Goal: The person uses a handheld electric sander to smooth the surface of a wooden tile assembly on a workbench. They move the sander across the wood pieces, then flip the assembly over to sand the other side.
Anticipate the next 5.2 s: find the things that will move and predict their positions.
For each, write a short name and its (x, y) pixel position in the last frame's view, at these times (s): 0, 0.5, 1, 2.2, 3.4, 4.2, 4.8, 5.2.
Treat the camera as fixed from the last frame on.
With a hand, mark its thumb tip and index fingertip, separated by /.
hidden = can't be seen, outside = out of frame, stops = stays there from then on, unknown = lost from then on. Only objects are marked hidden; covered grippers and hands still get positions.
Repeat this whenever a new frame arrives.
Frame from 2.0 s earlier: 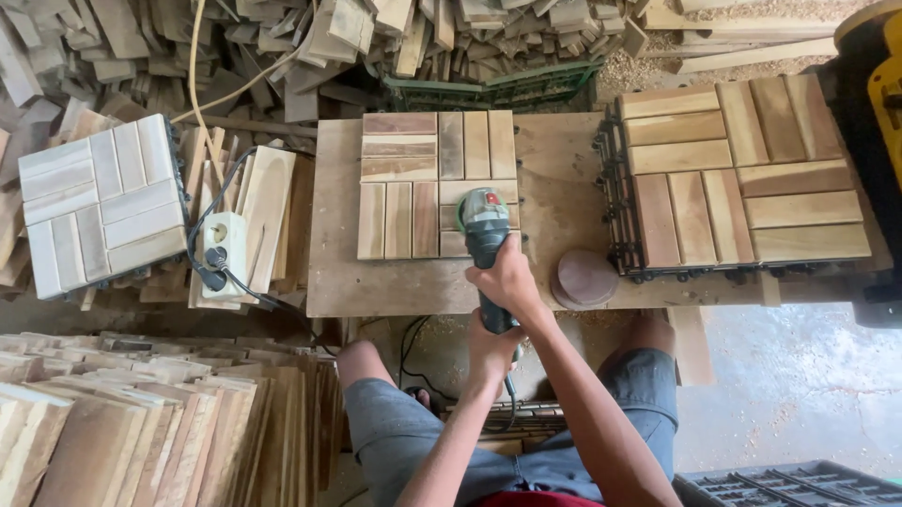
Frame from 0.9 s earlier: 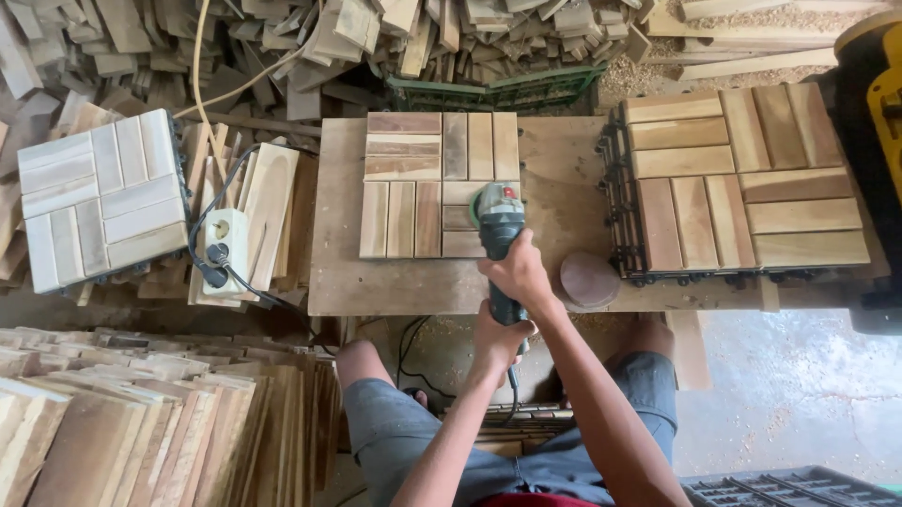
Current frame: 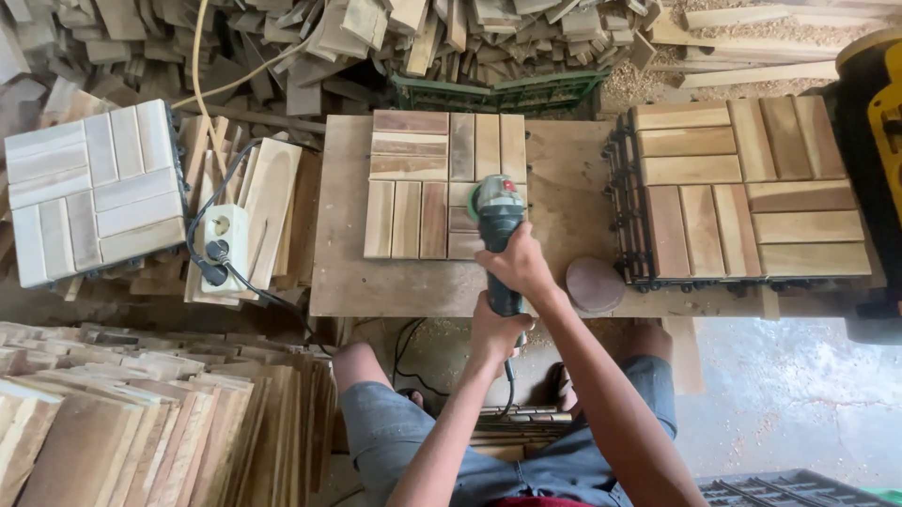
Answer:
handheld electric sander with green disc: (502, 242) (487, 235) (508, 228) (531, 225) (512, 229) (520, 225) (527, 251) (469, 252)
left hand: (530, 321)/(512, 304) (518, 313)/(502, 299) (534, 309)/(519, 293) (549, 305)/(534, 287) (533, 308)/(519, 295) (541, 301)/(527, 289) (548, 333)/(531, 318) (511, 323)/(495, 316)
right hand: (477, 254)/(511, 239) (460, 247)/(496, 232) (486, 240)/(520, 227) (507, 234)/(542, 225) (488, 241)/(524, 228) (501, 238)/(528, 223) (505, 265)/(532, 251) (451, 272)/(476, 248)

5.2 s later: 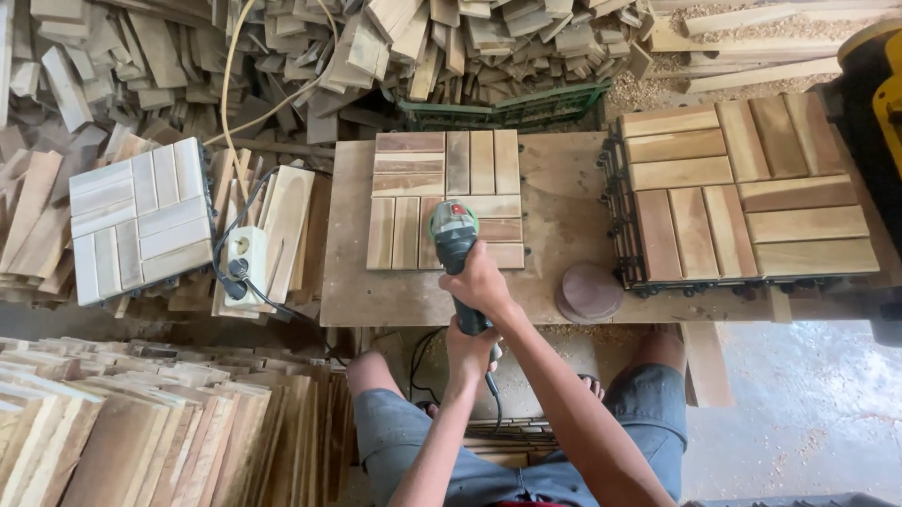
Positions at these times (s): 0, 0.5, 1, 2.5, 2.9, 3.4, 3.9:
handheld electric sander with green disc: (461, 262) (519, 266) (454, 267) (478, 272) (470, 267) (502, 268) (490, 266)
left hand: (501, 328)/(487, 322) (542, 345)/(528, 327) (498, 334)/(484, 327) (513, 349)/(499, 335) (505, 344)/(491, 332) (526, 348)/(514, 333) (518, 344)/(505, 332)
right hand: (444, 281)/(469, 259) (498, 279)/(529, 264) (438, 285)/(464, 263) (455, 285)/(485, 268) (450, 281)/(480, 262) (479, 278)/(513, 267) (469, 279)/(502, 265)

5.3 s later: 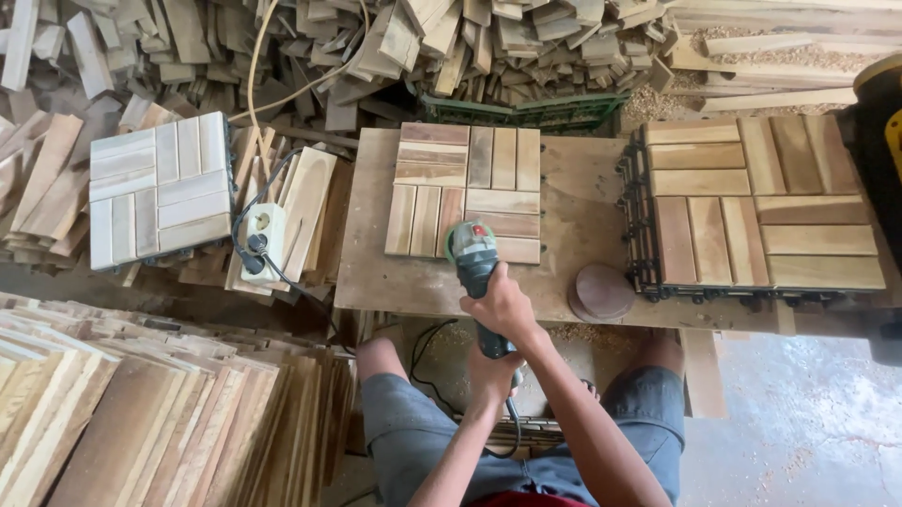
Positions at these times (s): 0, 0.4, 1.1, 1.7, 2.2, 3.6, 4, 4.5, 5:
handheld electric sander with green disc: (482, 284) (547, 291) (455, 298) (527, 293) (489, 285) (545, 277) (477, 272) (537, 265) (469, 259)
left hand: (523, 355)/(513, 346) (561, 373)/(551, 355) (510, 358)/(497, 347) (550, 378)/(535, 349) (528, 356)/(513, 326) (557, 361)/(548, 342) (521, 337)/(509, 332) (564, 342)/(545, 325) (515, 316)/(498, 314)
right hand: (463, 301)/(491, 282) (528, 300)/(562, 291) (445, 320)/(471, 290) (503, 307)/(540, 297) (472, 299)/(502, 282) (522, 274)/(581, 237) (454, 272)/(477, 216) (510, 245)/(541, 208) (437, 258)/(453, 206)

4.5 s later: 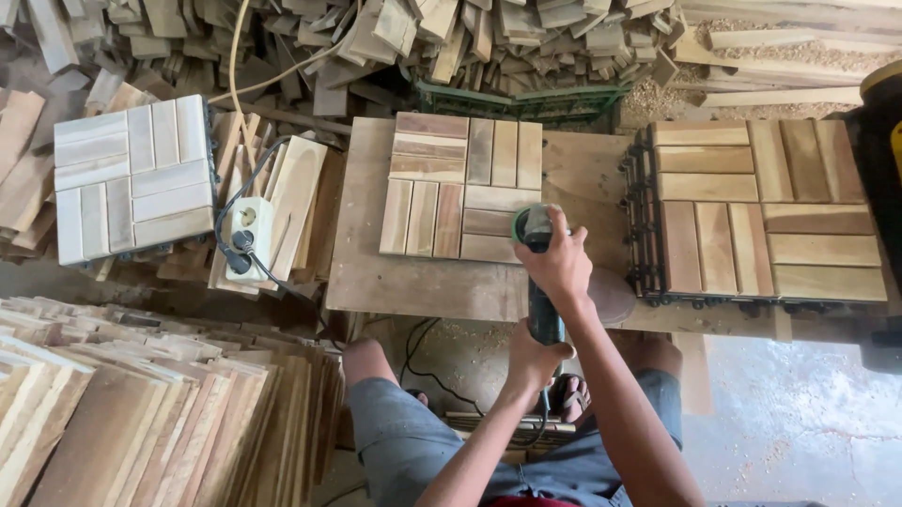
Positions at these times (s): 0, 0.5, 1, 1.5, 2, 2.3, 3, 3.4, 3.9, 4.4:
handheld electric sander with green disc: (543, 270) (473, 264) (539, 258) (466, 259) (522, 247) (464, 259) (507, 255) (509, 248) (492, 233) (519, 229)
left hand: (570, 351)/(549, 332) (521, 325)/(502, 322) (557, 342)/(540, 321) (505, 330)/(489, 321) (547, 323)/(530, 309) (507, 329)/(489, 318) (535, 330)/(519, 315) (541, 323)/(524, 309) (523, 305)/(507, 296) (551, 298)/(535, 285)
right hand: (515, 249)/(549, 210) (439, 261)/(457, 206) (514, 244)/(547, 204) (437, 245)/(447, 205) (498, 224)/(519, 187) (441, 242)/(451, 200) (481, 229)/(498, 193) (480, 228)/(495, 190) (470, 208)/(479, 175) (500, 200)/(511, 168)

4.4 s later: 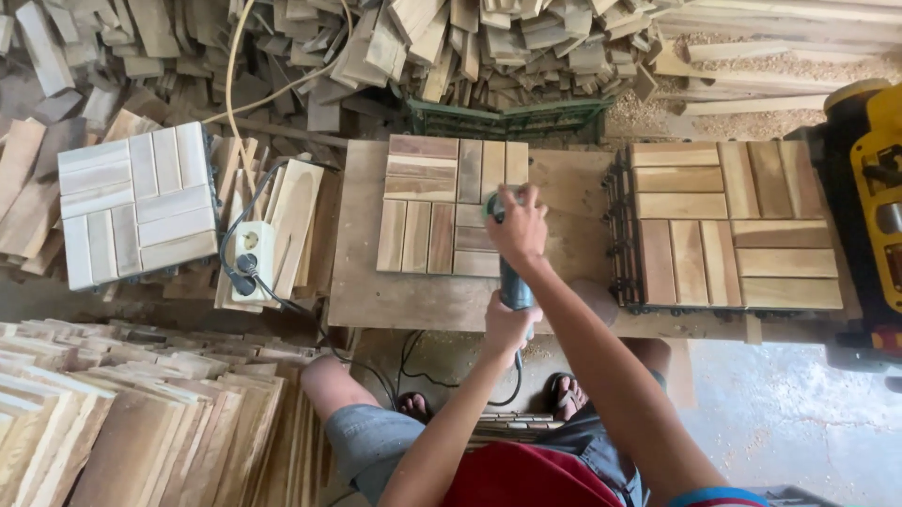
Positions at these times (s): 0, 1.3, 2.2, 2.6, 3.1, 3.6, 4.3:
handheld electric sander with green disc: (510, 249) (525, 253) (462, 252) (530, 255) (479, 259) (536, 272) (541, 288)
left hand: (540, 314)/(526, 302) (549, 323)/(535, 307) (503, 314)/(489, 308) (549, 327)/(535, 313) (516, 322)/(505, 316) (551, 348)/(540, 332) (560, 364)/(548, 350)
right hand: (491, 222)/(501, 192) (510, 225)/(523, 193) (435, 234)/(442, 195) (511, 241)/(530, 202) (458, 253)/(457, 209) (519, 260)/(536, 218) (525, 275)/(539, 234)

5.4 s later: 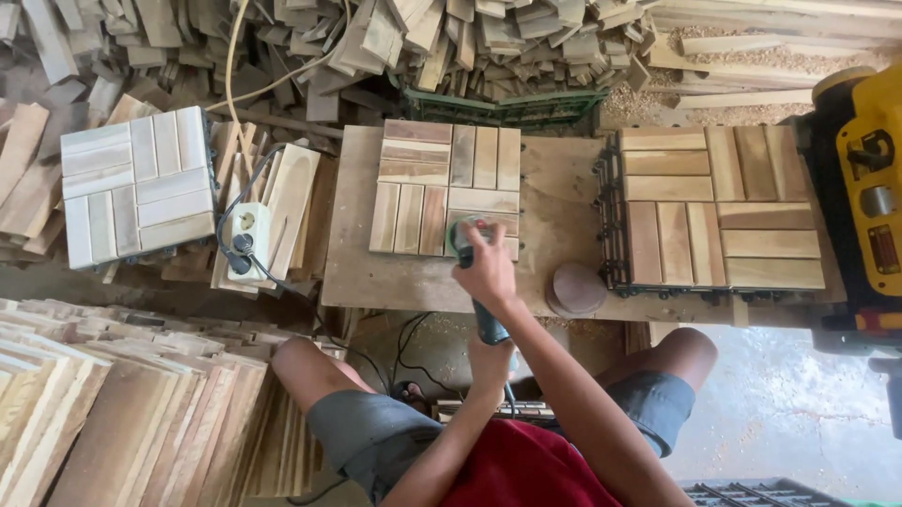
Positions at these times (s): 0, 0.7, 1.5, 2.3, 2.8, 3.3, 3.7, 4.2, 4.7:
handheld electric sander with green disc: (479, 277) (535, 282) (543, 243) (557, 244) (547, 257) (540, 279) (527, 277) (508, 288) (534, 289)
square wooden slat deck tile: (448, 187) (448, 187) (448, 187) (416, 154) (452, 211) (439, 204) stops
left hand: (516, 347)/(507, 333) (552, 351)/(540, 337) (523, 276)/(514, 269) (391, 164)/(344, 171) (426, 209)/(398, 183) (417, 189)/(385, 169) (425, 207)/(398, 181) (420, 230)/(399, 211) (422, 242)/(399, 220)
right hand: (461, 271)/(462, 227) (520, 265)/(535, 229) (523, 221)/(556, 176) (542, 226)/(564, 180) (525, 245)/(542, 192) (517, 268)/(532, 216) (500, 268)/(517, 217) (482, 276)/(491, 231) (509, 264)/(522, 228)

